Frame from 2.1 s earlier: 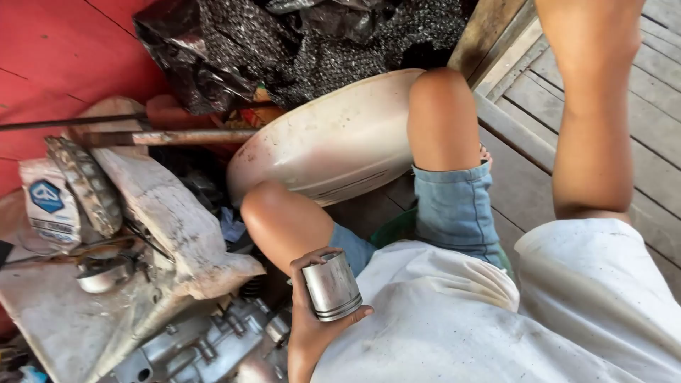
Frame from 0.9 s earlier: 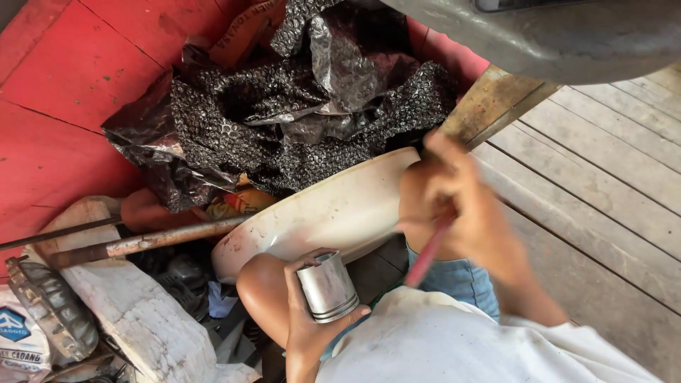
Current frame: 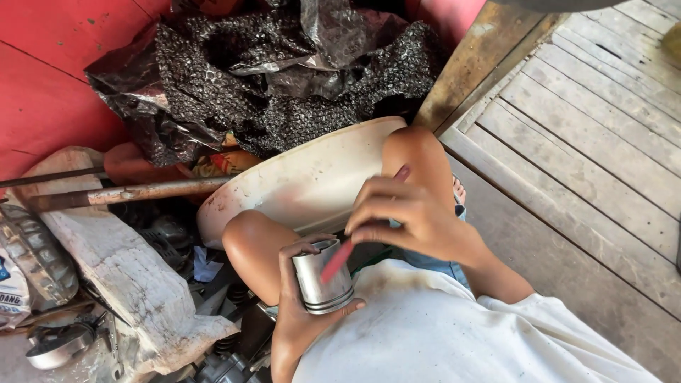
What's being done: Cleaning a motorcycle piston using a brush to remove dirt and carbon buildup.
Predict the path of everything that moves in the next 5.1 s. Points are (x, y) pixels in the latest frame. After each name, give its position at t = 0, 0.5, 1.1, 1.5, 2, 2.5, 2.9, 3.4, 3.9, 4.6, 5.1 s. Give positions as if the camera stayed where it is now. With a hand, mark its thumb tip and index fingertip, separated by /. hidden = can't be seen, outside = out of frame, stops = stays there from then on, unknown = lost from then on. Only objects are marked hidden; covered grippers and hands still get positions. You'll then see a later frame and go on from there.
silver metal piston: (322, 277) (316, 263) (311, 240) (314, 242) (314, 253) (330, 276) (327, 267) (326, 254) (324, 255) (322, 262) (325, 261)
red-handled wire brush: (364, 226) (349, 250) (419, 153) (441, 91) (343, 219) (366, 266) (358, 243) (363, 190) (349, 235) (339, 237) (337, 224)
left hand: (366, 306)/(315, 250) (362, 292)/(315, 239) (348, 268)/(305, 218) (350, 271)/(309, 219) (356, 285)/(307, 228) (376, 305)/(328, 247) (370, 298)/(321, 238) (364, 283)/(316, 227) (365, 282)/(322, 225) (364, 288)/(319, 237) (362, 285)/(317, 236)
right hand: (355, 246)/(353, 238) (344, 260)/(343, 253) (408, 124)/(498, 42) (450, 21)/outside (330, 249)/(312, 173) (341, 254)/(339, 232) (339, 227)/(341, 217) (345, 193)/(367, 157) (332, 231)/(343, 198) (324, 238)/(328, 208) (319, 226)/(326, 204)

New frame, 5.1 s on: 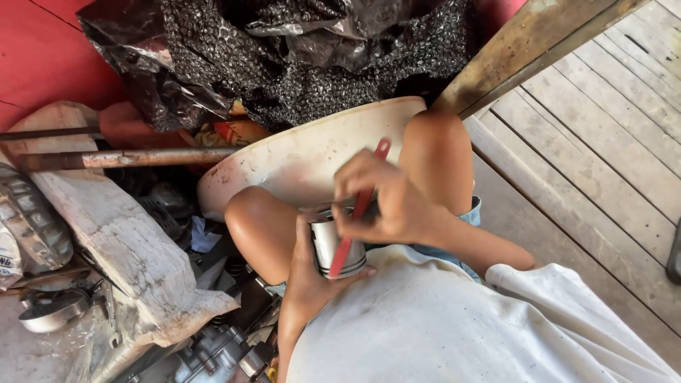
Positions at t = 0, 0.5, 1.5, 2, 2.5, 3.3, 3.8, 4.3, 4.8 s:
silver metal piston: (336, 244) (348, 244) (338, 246) (333, 248) (338, 252) (355, 256) (352, 251) (348, 246) (359, 241)
red-handled wire brush: (359, 209) (391, 175) (366, 235) (360, 197) (366, 211) (391, 228) (380, 241) (382, 191) (408, 189)
left hand: (373, 271)/(330, 217) (383, 273)/(337, 220) (385, 273)/(334, 226) (374, 278)/(322, 223) (377, 282)/(331, 223) (390, 284)/(351, 227) (383, 277)/(344, 227) (382, 276)/(338, 220) (390, 271)/(352, 212)
right hand: (337, 208)/(351, 186) (362, 183)/(394, 153) (339, 236)/(358, 210) (338, 199)/(366, 169) (345, 207)/(363, 183) (373, 217)/(400, 199) (359, 223)/(395, 208) (365, 185)/(402, 153) (390, 180)/(440, 160)

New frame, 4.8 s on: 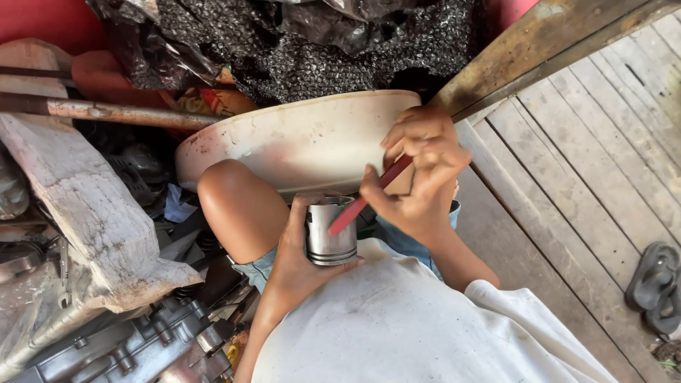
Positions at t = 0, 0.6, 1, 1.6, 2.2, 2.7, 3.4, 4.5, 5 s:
silver metal piston: (331, 231) (365, 224) (363, 226) (351, 229) (336, 220) (340, 215) (327, 216) (315, 233) (304, 231)
red-handled wire brush: (383, 181) (428, 214) (421, 219) (424, 175) (377, 193) (395, 162) (374, 198) (362, 198) (334, 225)
left hand: (360, 264)/(327, 200) (390, 256)/(369, 201) (390, 259)/(369, 203) (378, 263)/(350, 197) (370, 252)/(340, 189) (369, 247)/(338, 183) (358, 250)/(332, 186) (344, 264)/(311, 203) (341, 259)/(310, 201)
right hand: (367, 170)/(417, 153) (405, 207)/(464, 218) (396, 216)/(453, 212) (398, 168)/(446, 156) (350, 195)/(392, 165) (373, 158)/(422, 131) (351, 188)/(391, 162) (336, 197)/(361, 190) (317, 219)/(327, 202)

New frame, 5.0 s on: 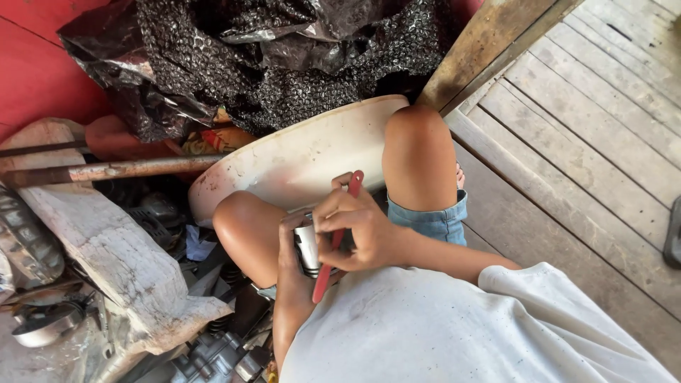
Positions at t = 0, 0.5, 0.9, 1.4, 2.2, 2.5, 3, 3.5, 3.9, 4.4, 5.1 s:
silver metal piston: (313, 246) (320, 246) (326, 246) (328, 248) (326, 250) (323, 248) (324, 251) (323, 250) (325, 249) (326, 252) (329, 246)
red-handled wire brush: (337, 236) (346, 208) (355, 212) (364, 195) (354, 199) (339, 226) (356, 187) (349, 197) (350, 197) (344, 233) (350, 208)
right hand: (322, 232)/(327, 216) (336, 200)/(348, 191) (340, 205)/(350, 187) (348, 190)/(361, 164) (339, 199)/(338, 184) (326, 222)/(325, 193) (345, 187)/(350, 162) (337, 197)/(341, 173) (339, 196)/(342, 171) (335, 223)/(338, 214) (340, 206)/(344, 179)

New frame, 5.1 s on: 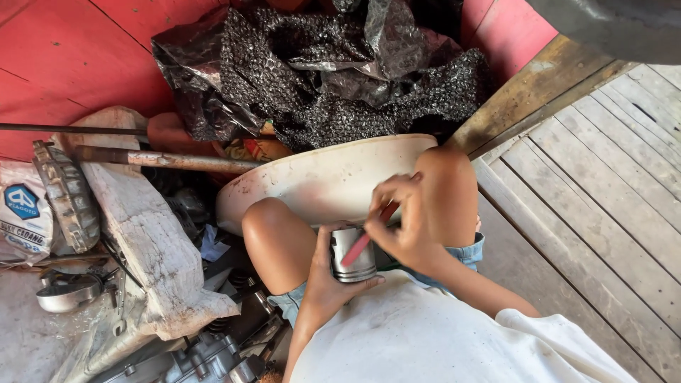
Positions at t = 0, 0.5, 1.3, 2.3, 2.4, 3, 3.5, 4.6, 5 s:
red-handled wire brush: (382, 219) (362, 244) (368, 236) (393, 189) (388, 206) (380, 226) (379, 212) (379, 237) (378, 239)
right hand: (371, 217)/(382, 190) (353, 241)/(357, 234) (356, 230)/(362, 210) (379, 186)/(396, 151) (374, 200)/(389, 167) (368, 221)/(384, 186) (366, 209)/(383, 174) (369, 231)/(397, 216) (364, 233)/(394, 213)

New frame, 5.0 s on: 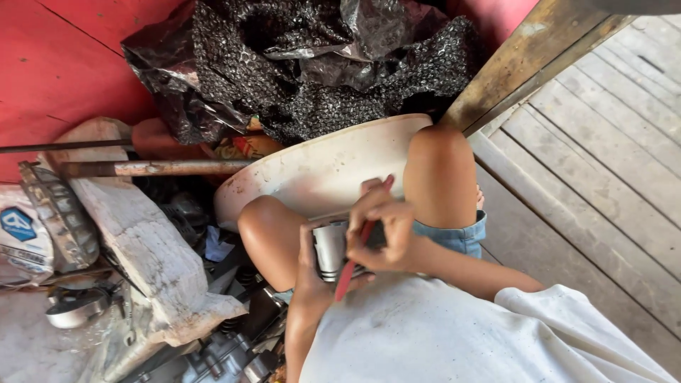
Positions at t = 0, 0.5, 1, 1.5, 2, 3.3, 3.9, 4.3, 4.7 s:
red-handled wire brush: (363, 237) (366, 237) (368, 224) (388, 197) (380, 208) (387, 217) (364, 245) (363, 232) (352, 234)
left hand: (374, 281)/(332, 225) (372, 276)/(330, 223) (360, 278)/(324, 221) (362, 285)/(326, 224) (366, 289)/(329, 230) (374, 288)/(330, 233) (369, 284)/(318, 225) (370, 285)/(312, 220) (368, 290)/(312, 226)
right hand: (349, 231)/(375, 210) (364, 192)/(390, 181) (364, 205)/(392, 189) (379, 189)/(414, 170) (368, 202)/(395, 183) (374, 207)/(402, 184) (348, 235)/(372, 208) (345, 227)/(365, 192) (342, 254)/(350, 192)

